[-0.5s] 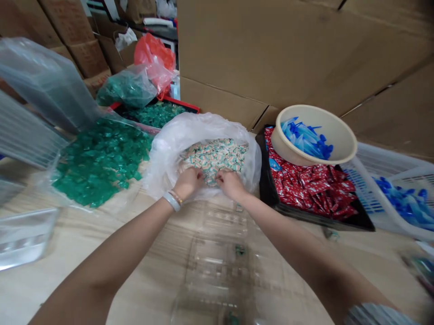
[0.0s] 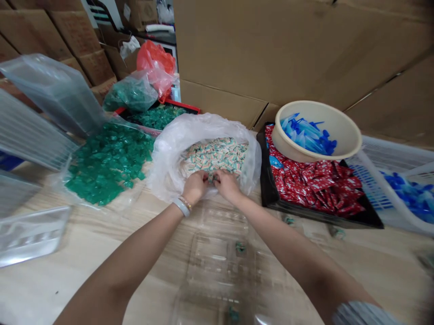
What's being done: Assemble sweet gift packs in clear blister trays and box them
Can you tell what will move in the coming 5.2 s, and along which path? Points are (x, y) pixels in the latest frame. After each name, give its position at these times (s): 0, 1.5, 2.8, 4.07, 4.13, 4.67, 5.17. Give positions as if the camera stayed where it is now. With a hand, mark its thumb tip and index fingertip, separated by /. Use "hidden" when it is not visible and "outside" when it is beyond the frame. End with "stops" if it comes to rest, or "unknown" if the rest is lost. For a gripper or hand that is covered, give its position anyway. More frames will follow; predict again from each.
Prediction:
handful of white and teal wrapped sweets: (210, 178) (210, 181) (197, 176) (197, 179) (197, 178) (187, 181) (187, 183)
left hand: (207, 182)/(209, 179) (209, 183)/(211, 183) (198, 184)/(202, 183) (198, 185)/(199, 181) (197, 185)/(198, 182) (188, 184)/(192, 182) (187, 184)/(191, 182)
right hand: (216, 180)/(212, 176) (213, 182)/(211, 182) (204, 177)/(203, 178) (204, 180)/(199, 181) (204, 180)/(200, 181) (201, 174)/(200, 174) (195, 174)/(198, 175)

